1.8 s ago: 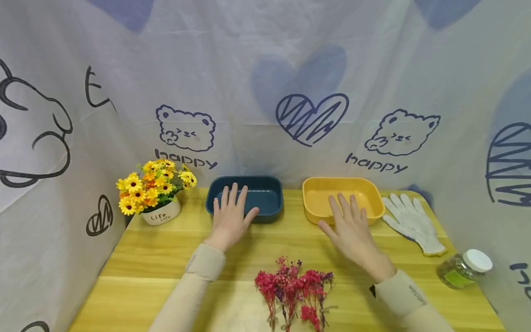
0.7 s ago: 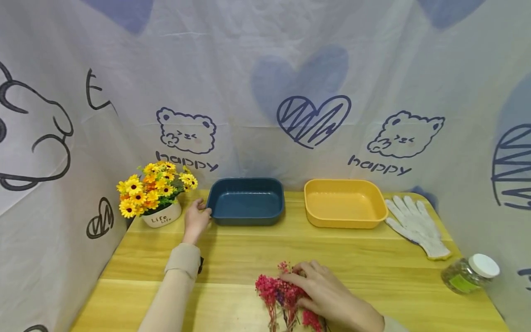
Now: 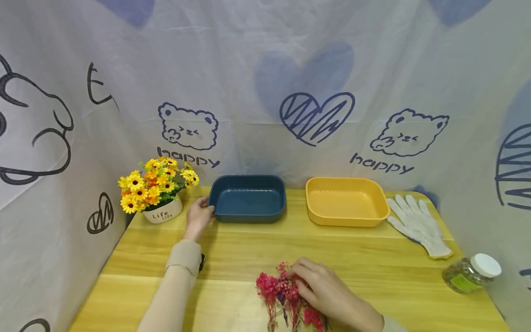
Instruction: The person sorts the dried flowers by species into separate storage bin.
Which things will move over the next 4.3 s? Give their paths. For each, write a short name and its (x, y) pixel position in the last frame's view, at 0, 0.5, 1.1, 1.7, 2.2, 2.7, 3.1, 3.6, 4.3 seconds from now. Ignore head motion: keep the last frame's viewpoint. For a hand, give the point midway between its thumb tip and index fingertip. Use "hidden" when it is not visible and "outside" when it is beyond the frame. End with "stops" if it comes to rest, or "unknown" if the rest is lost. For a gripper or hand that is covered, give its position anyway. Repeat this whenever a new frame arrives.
red dried flower sprig: (292, 293) (290, 292) (294, 287) (295, 298) (302, 306) (305, 294) (309, 290) (303, 268) (295, 239)
right hand: (286, 275) (285, 286) (299, 270) (299, 282) (304, 287) (303, 272) (305, 267) unknown

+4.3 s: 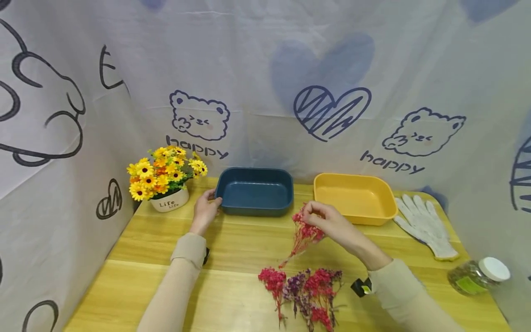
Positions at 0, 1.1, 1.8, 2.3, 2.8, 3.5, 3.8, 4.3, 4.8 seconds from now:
red dried flower sprig: (304, 234) (252, 185) (244, 188) (253, 190) stops
red dried flower sprig: (274, 283) (274, 283) (274, 283) (274, 283) (274, 283) (274, 283) (271, 284) (266, 282) (266, 263)
right hand: (299, 215) (253, 173) (242, 177) (256, 170) (257, 197) (259, 274) (262, 281) (255, 274) (254, 250)

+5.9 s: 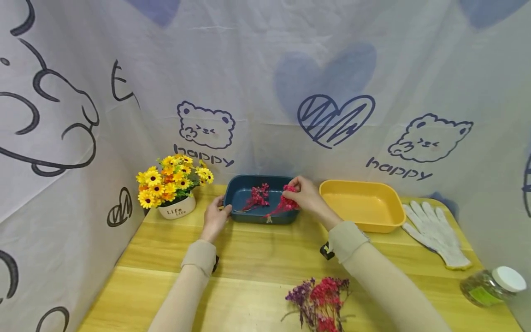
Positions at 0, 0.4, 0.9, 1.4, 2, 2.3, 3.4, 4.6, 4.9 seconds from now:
red dried flower bunch: (327, 298) (327, 298) (327, 298) (327, 298) (327, 298) (327, 298) (331, 299) (342, 282) (344, 279)
right hand: (283, 190) (282, 184) (279, 188) (277, 187) (291, 186) (306, 199) (309, 284) (321, 261) (323, 257)

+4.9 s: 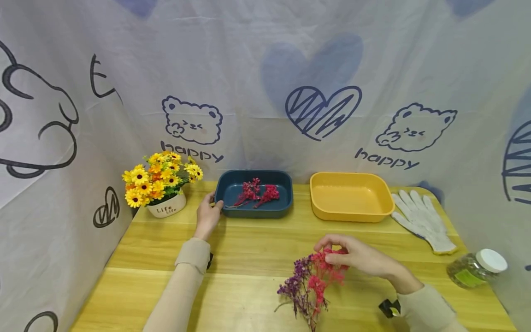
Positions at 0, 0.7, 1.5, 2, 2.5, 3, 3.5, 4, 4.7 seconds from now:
red dried flower bunch: (326, 272) (316, 226) (273, 191) (257, 189) (246, 190) (243, 191) (251, 196) (261, 196) (261, 196)
left hand: (220, 195) (219, 194) (218, 194) (219, 194) (219, 195) (218, 195) (219, 195) (218, 195) (230, 186)
right hand: (314, 249) (313, 210) (280, 180) (262, 175) (249, 176) (243, 177) (254, 178) (270, 171) (355, 165)

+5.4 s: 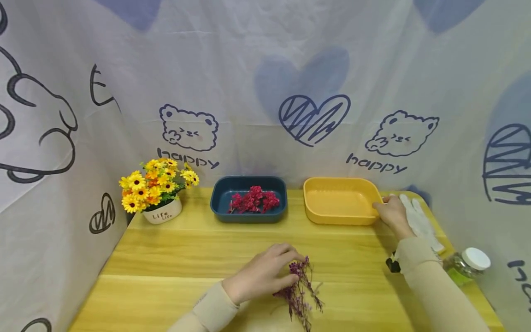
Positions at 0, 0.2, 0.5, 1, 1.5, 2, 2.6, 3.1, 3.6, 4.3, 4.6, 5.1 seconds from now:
purple dried flower sprig: (302, 272) (302, 272) (316, 298) (314, 294) (328, 260) (325, 208) (325, 204) (320, 210) (316, 203) (313, 198) stops
purple dried flower sprig: (296, 300) (296, 300) (296, 300) (296, 300) (296, 300) (296, 300) (296, 300) (296, 300) (296, 300) (296, 300) (296, 300) (300, 310)
left hand: (298, 261) (310, 269) (318, 282) (309, 281) (323, 252) (322, 209) (320, 197) (319, 203) (311, 196) (323, 245) (323, 287) (298, 307)

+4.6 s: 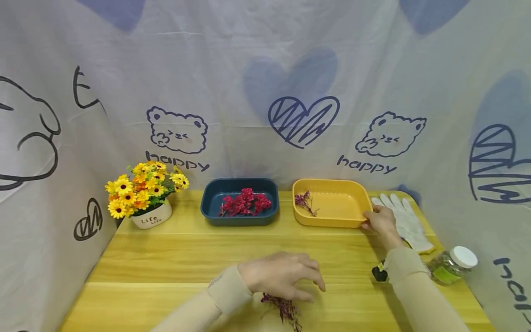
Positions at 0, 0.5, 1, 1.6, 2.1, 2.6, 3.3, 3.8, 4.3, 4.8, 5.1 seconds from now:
purple dried flower sprig: (287, 309) (291, 312) (300, 289) (295, 259) (293, 263) (289, 272) (287, 271) (296, 225) (312, 194) (319, 185) (324, 190)
purple dried flower sprig: (270, 299) (279, 295) (288, 291) (283, 279) (285, 281) (281, 285) (275, 245) (277, 245) (278, 246) (278, 246) hidden
left hand: (314, 289) (289, 310) (298, 286) (298, 259) (295, 253) (290, 259) (291, 258) (299, 229) (310, 196) (316, 187) (317, 192)

